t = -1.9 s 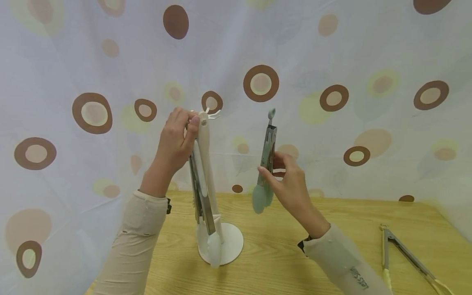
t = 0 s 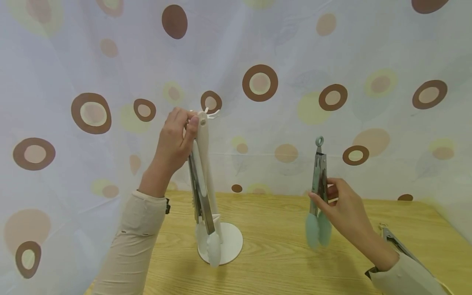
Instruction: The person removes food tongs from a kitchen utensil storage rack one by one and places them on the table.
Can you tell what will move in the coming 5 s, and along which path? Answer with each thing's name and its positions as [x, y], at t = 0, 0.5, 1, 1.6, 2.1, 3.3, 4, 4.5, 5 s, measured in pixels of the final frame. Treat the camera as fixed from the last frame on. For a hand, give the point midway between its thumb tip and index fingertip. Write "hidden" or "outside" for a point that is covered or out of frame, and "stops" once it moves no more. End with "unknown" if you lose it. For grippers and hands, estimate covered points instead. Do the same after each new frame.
steel tongs with mint green tips: [319, 193] [329, 206] [334, 216] [338, 226] [335, 229] [333, 234] [333, 238] [331, 240] [329, 242]
right hand: [319, 186] [329, 197] [334, 207] [338, 218] [337, 225] [335, 230] [334, 231] [332, 234] [331, 235]

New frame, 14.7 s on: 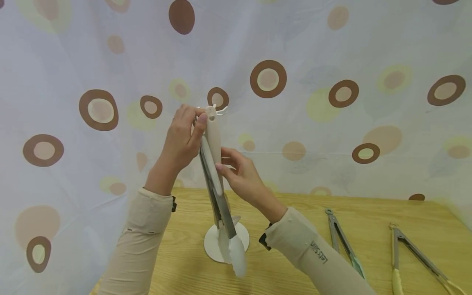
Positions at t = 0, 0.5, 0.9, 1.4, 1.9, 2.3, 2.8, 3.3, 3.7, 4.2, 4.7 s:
cream plastic tongs: [218, 169] [220, 168] [223, 167] [220, 168] [221, 168] [224, 166] [231, 165] [244, 164] [250, 168] [258, 170] [273, 174]
right hand: [221, 158] [223, 156] [226, 156] [222, 162] [225, 172] [226, 169] [233, 170] [243, 168] [250, 169] [260, 170] [274, 174]

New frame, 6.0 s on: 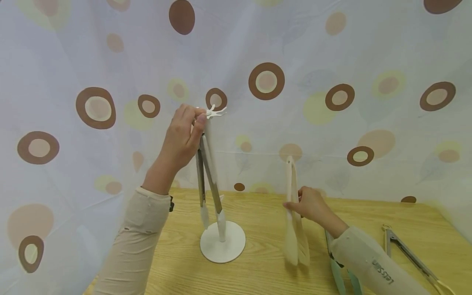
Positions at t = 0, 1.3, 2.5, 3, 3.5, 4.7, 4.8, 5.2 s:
cream plastic tongs: [294, 211] [295, 234] [298, 243] [298, 244] [299, 245] [300, 229] stops
right hand: [293, 201] [293, 221] [294, 226] [295, 225] [296, 228] [289, 214] [283, 211] [247, 185]

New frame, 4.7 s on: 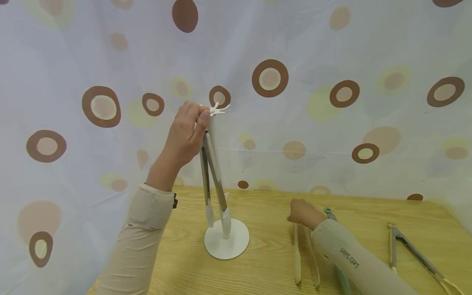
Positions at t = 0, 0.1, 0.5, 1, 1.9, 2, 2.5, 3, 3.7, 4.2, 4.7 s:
left hand: [215, 117] [215, 117] [214, 118] [215, 117] [214, 117] [214, 117] [214, 115] [211, 113] [209, 108] [208, 107] [205, 108]
right hand: [293, 212] [287, 209] [250, 183] [224, 176] [213, 178] [213, 179] [214, 184] [218, 190] [218, 184] [217, 182] [222, 180]

